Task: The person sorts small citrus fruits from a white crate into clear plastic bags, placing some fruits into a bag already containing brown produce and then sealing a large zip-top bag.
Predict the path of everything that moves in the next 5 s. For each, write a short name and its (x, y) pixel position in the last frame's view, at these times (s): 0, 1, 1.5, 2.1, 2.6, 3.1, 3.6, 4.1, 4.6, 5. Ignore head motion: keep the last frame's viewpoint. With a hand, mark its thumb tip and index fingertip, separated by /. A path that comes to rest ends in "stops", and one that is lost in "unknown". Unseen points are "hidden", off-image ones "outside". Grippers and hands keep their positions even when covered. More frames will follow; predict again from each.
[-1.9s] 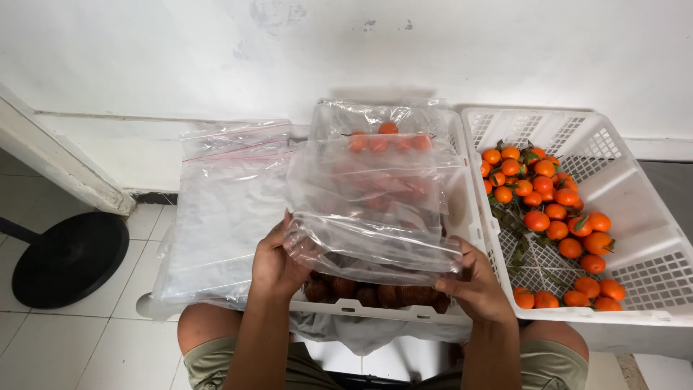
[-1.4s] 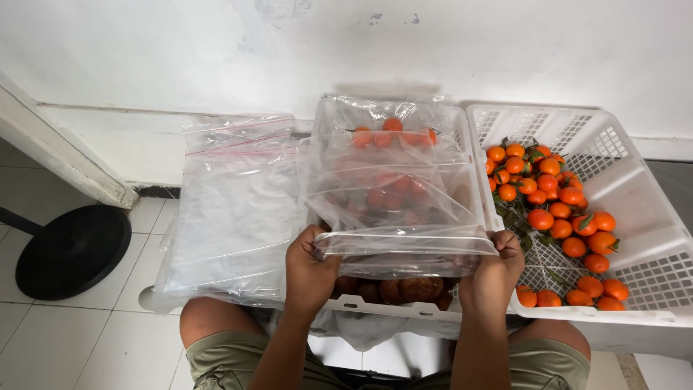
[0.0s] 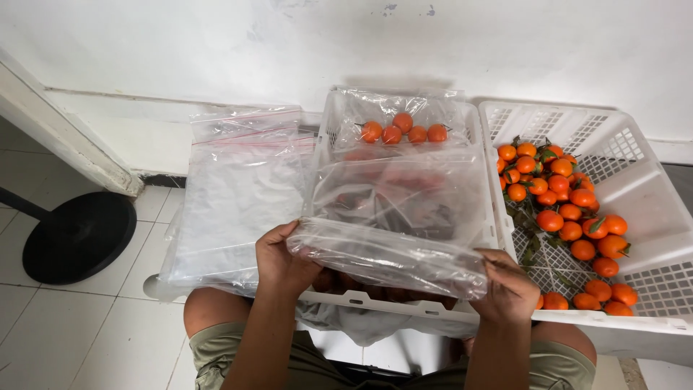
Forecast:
clear zip-top plastic bag: (392, 230) (406, 217) (399, 257) (414, 250) (403, 258) (392, 246) (403, 254) (396, 244) (400, 223) (402, 212)
left hand: (298, 224)/(297, 228) (328, 240)/(328, 240) (315, 259)/(343, 243) (336, 252)/(346, 257) (318, 225)/(341, 230) (319, 214)/(339, 227) (329, 224)/(346, 235) (341, 252)/(335, 244) (327, 241)/(322, 221) (328, 222)/(347, 219)
right hand: (480, 278)/(486, 270) (484, 234)/(494, 236) (478, 273)/(463, 252) (516, 251)/(505, 261) (491, 258)/(484, 253) (478, 232)/(459, 249) (509, 213)/(473, 242) (455, 243)/(463, 259) (480, 239)/(484, 227) (467, 228)/(475, 219)

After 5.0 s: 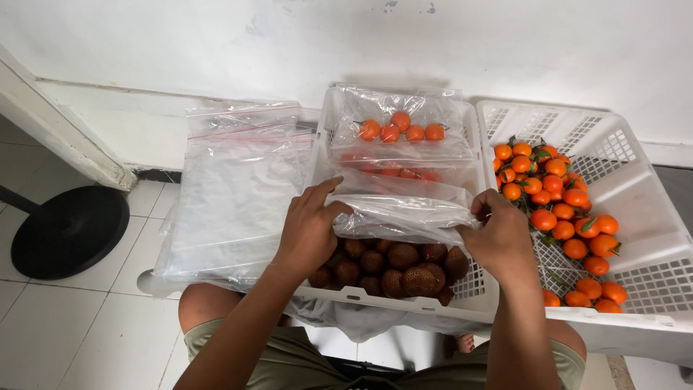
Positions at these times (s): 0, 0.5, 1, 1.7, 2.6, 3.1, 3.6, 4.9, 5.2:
clear zip-top plastic bag: (401, 210) (417, 212) (419, 217) (400, 237) (394, 241) (391, 234) (394, 228) (388, 220) (387, 221)
left hand: (328, 219)/(346, 216) (349, 222)/(359, 229) (368, 225)/(376, 184) (350, 252)/(372, 201) (369, 271)/(380, 210) (363, 261)/(373, 199) (375, 256)/(385, 197) (448, 223)/(454, 199) (525, 202)/(532, 185)
right hand: (465, 227)/(473, 217) (495, 212)/(497, 210) (456, 232)/(453, 223) (408, 274)/(389, 217) (416, 269)/(399, 212) (415, 264)/(396, 203) (411, 241)/(393, 212) (471, 213)/(467, 191) (541, 189)/(535, 175)

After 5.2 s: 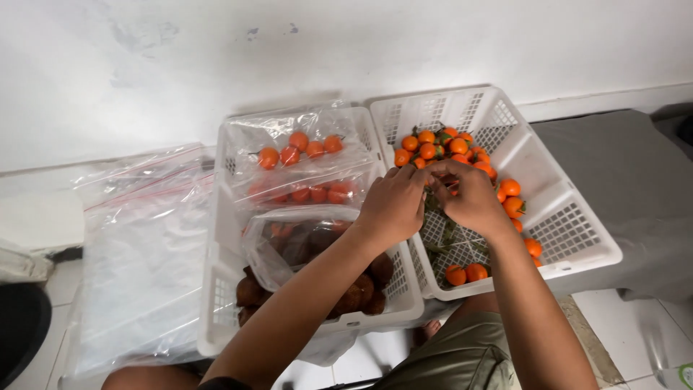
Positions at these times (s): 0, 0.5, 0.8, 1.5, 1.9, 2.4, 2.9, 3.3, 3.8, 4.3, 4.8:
clear zip-top plastic bag: (301, 244) (301, 244) (301, 244) (301, 244) (301, 244) (301, 244) (301, 244) (305, 255) stops
small orange citrus fruit: (457, 199) (457, 199) (457, 211) (457, 195) (455, 198) (462, 197) (420, 196) (308, 249) (328, 246) stops
left hand: (419, 197)/(424, 178) (437, 215)/(436, 204) (433, 221)/(433, 204) (464, 207)/(447, 191) (451, 207)/(451, 181) (463, 208)/(459, 184) (392, 206)/(391, 193) (301, 262)/(298, 255) (305, 273)/(298, 228) (295, 278)/(291, 230) (299, 287)/(300, 227)
right hand: (429, 181)/(422, 169) (459, 219)/(456, 183) (462, 220)/(461, 202) (459, 187)/(452, 195) (453, 187)/(455, 184) (462, 186)/(447, 186) (422, 191)/(412, 180) (304, 263)/(299, 242) (328, 256)/(329, 236) (330, 265)/(319, 234) (325, 278)/(299, 230)

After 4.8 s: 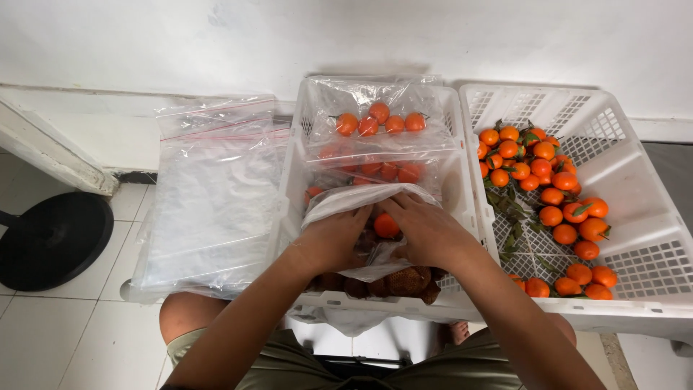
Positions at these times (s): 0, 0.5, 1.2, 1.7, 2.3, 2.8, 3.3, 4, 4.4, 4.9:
small orange citrus fruit with leaf: (575, 212) (575, 212) (575, 212) (559, 225) (542, 239) (539, 228) (541, 213) (551, 210) (553, 206) (489, 200)
left hand: (363, 261)/(373, 201) (367, 268)/(379, 206) (403, 227)/(442, 174) (549, 206)/(561, 180) (533, 229)/(534, 223) (546, 242)/(541, 215) (550, 193)/(539, 205) (555, 189)/(554, 199) (555, 191)/(554, 192) (498, 198)/(494, 189)
right hand: (392, 258)/(374, 205) (395, 260)/(378, 197) (435, 220)/(428, 188) (565, 207)/(567, 191) (550, 249)/(548, 239) (541, 214)/(544, 219) (557, 197)/(543, 222) (563, 196)/(557, 202) (566, 201)/(556, 188) (501, 195)/(485, 181)

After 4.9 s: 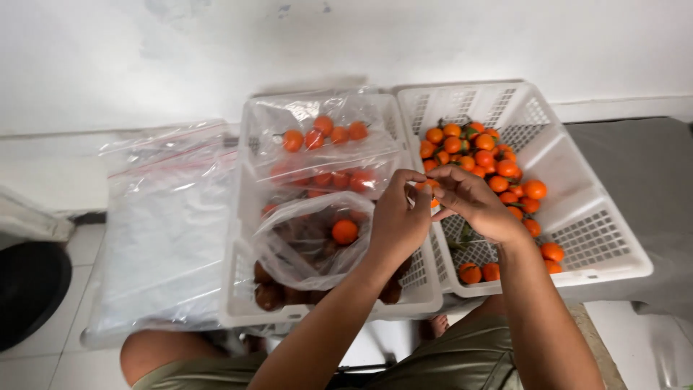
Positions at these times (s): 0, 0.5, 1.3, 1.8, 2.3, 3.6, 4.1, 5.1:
small orange citrus fruit with leaf: (429, 194) (326, 225) (332, 238) (332, 239) (325, 244) stops
small orange citrus fruit: (489, 200) (489, 200) (489, 200) (489, 200) hidden (464, 227) (469, 206) (486, 188)
left hand: (428, 191)/(426, 183) (313, 238)/(314, 220) (321, 260)/(315, 231) (334, 265)/(327, 232) (456, 197)/(466, 177) (454, 236)/(457, 228) (481, 215)/(467, 200) (488, 176)/(483, 171)
right hand: (434, 188)/(421, 177) (327, 232)/(325, 215) (335, 229)/(330, 221) (337, 234)/(324, 225) (470, 170)/(463, 166) (469, 239)/(461, 218) (468, 204)/(472, 212) (498, 174)/(487, 170)

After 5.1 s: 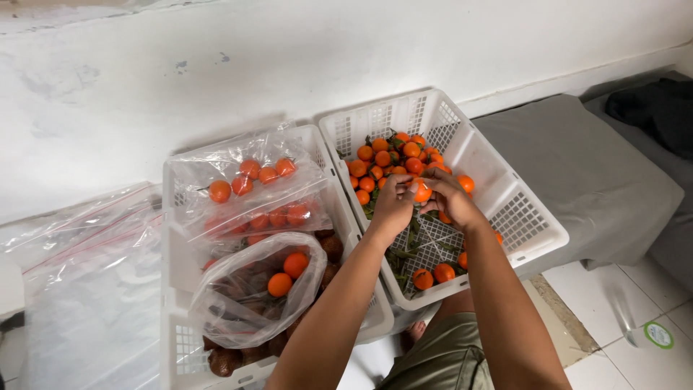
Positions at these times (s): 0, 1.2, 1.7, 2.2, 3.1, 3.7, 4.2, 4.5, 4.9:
small orange citrus fruit: (420, 192) (261, 286) (262, 299) (252, 306) stops
small orange citrus fruit: (447, 212) (447, 212) (447, 212) (447, 212) hidden hidden (417, 222) (418, 221) (414, 210)
left hand: (414, 183)/(411, 178) (255, 315)/(239, 275) (257, 316)/(236, 276) (260, 328)/(238, 274) (370, 235)/(371, 205) (412, 222)/(412, 207) (407, 238)/(404, 216) (411, 238)/(410, 217) (428, 220)/(412, 205)
right hand: (424, 178)/(416, 175) (247, 281)/(251, 269) (265, 290)/(256, 280) (277, 293)/(253, 274) (380, 213)/(369, 199) (434, 223)/(441, 197) (419, 240)/(411, 214) (417, 230)/(419, 219) (415, 201)/(422, 210)

